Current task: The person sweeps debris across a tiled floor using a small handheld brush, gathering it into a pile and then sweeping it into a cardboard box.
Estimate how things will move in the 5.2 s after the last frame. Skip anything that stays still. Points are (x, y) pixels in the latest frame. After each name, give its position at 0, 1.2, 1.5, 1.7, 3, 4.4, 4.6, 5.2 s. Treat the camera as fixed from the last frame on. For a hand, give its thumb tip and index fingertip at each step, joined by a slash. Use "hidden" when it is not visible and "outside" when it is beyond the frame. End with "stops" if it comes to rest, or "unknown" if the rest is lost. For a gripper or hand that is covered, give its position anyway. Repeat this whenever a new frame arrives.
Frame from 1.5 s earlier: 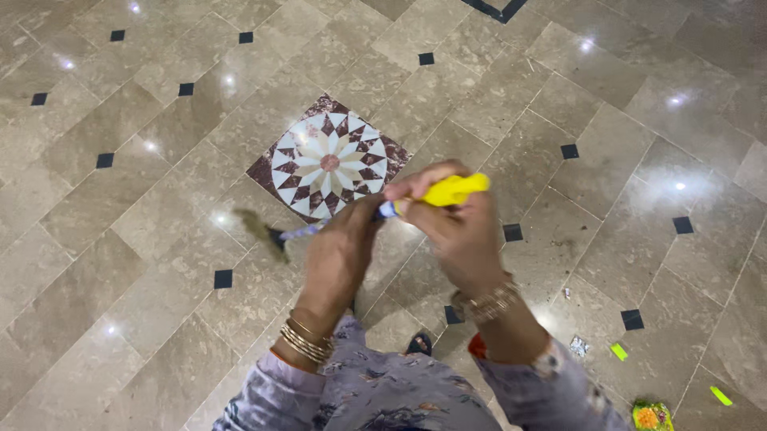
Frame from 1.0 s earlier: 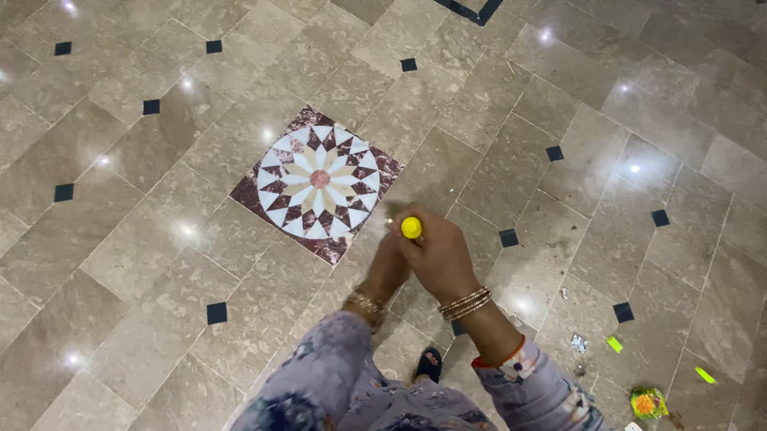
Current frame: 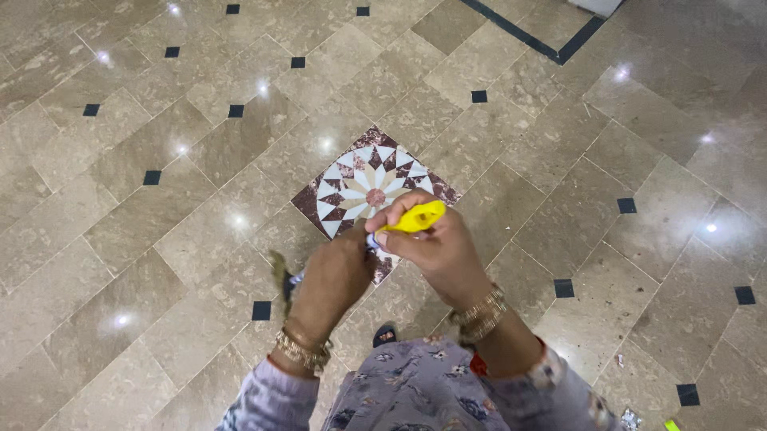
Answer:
broom with yellow-tipped patterned handle: (376, 241) (595, 158) (566, 148) (488, 141) (482, 45) outside (584, 7) outside
left hand: (371, 252)/(367, 232) (599, 180)/(595, 167) (523, 166)/(520, 141) (463, 167)/(464, 151) (463, 77)/(462, 62) outside (557, 41)/(556, 34) (622, 7)/(630, 5)
right hand: (387, 236)/(395, 222) (642, 142)/(654, 125) (598, 129)/(608, 114) (530, 120)/(537, 108) (518, 13)/(527, 0) outside outside outside

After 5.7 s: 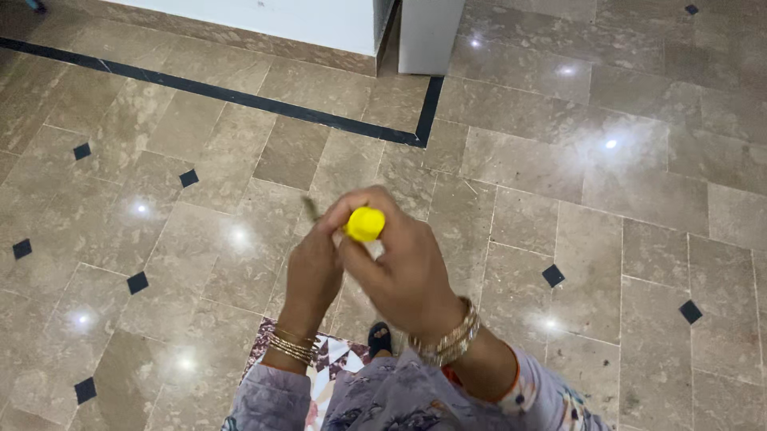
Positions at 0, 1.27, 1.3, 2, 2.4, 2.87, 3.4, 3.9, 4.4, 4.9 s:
broom with yellow-tipped patterned handle: (362, 224) (447, 86) (455, 86) (514, 96) (542, 23) (450, 39) outside outside outside outside
left hand: (351, 240)/(343, 215) (445, 123)/(442, 103) (440, 124)/(437, 105) (520, 137)/(520, 125) (501, 69)/(498, 59) (437, 80)/(442, 64) (478, 14)/(484, 5) outside outside outside
right hand: (338, 239)/(338, 223) (466, 45)/(477, 16) (474, 46)/(483, 22) (532, 76)/(534, 58) outside outside outside outside outside outside

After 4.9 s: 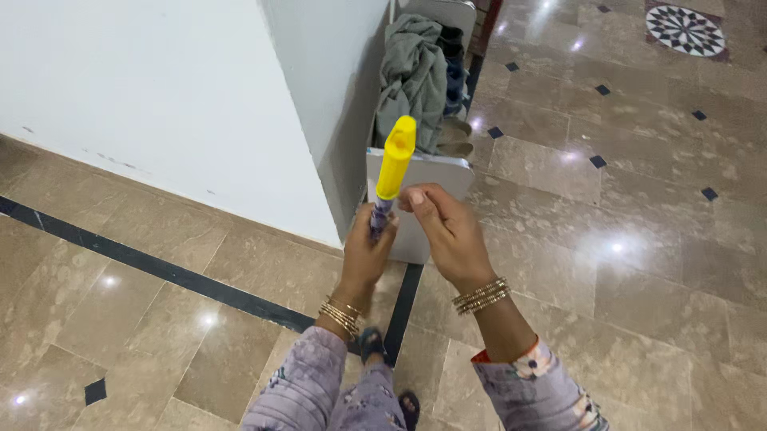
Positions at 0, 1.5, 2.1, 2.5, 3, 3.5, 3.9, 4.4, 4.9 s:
broom with yellow-tipped patterned handle: (381, 213) (478, 165) (410, 119) (380, 82) (390, 129) (385, 79) (373, 96) (345, 118) (350, 213)
white and brown shoe rack: (419, 138) (450, 120) (445, 133) stops
left hand: (396, 222)/(391, 216) (485, 177)/(472, 169) (421, 152)/(411, 136) (373, 154)/(368, 136) (356, 153)/(355, 144) (354, 139)/(355, 131) (334, 151)/(342, 146) (305, 171)/(315, 166) (294, 202)/(303, 196)
right hand: (412, 202)/(406, 193) (508, 185)/(502, 180) (417, 74)/(422, 56) (401, 62)/(405, 42) (405, 117)/(413, 108) (402, 80)/(405, 68) (400, 108)/(399, 96) (376, 126)/(378, 118) (391, 212)/(391, 202)

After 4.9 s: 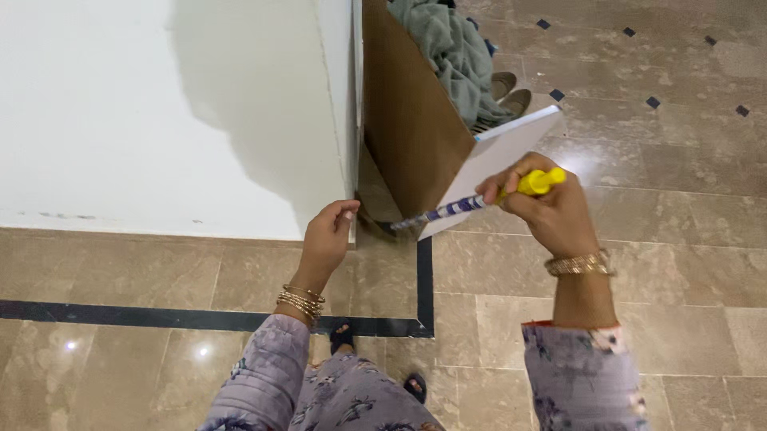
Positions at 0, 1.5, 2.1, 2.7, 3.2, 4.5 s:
broom with yellow-tipped patterned handle: (455, 208) (443, 269) (418, 179) (442, 162) (423, 174) (407, 365)
left hand: (351, 211)/(356, 201) (312, 253)/(323, 234) (335, 220)/(344, 202) (369, 162)/(374, 151) (366, 166)/(370, 156) (343, 283)/(356, 271)
right hand: (501, 196)/(509, 187) (518, 272)/(542, 269) (471, 201)/(489, 199) (482, 156)/(496, 151) (456, 167)/(468, 164) (482, 389)/(487, 385)

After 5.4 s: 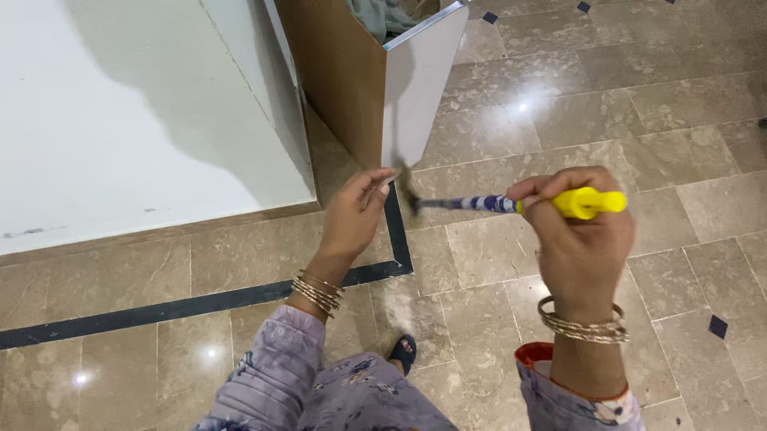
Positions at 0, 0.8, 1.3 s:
broom with yellow-tipped patterned handle: (491, 204) (521, 220) (512, 152)
left hand: (386, 188)/(390, 174) (387, 193)/(391, 178) (366, 152)/(369, 137)
right hand: (531, 194)/(542, 192) (508, 219)/(512, 213) (551, 121)/(562, 113)

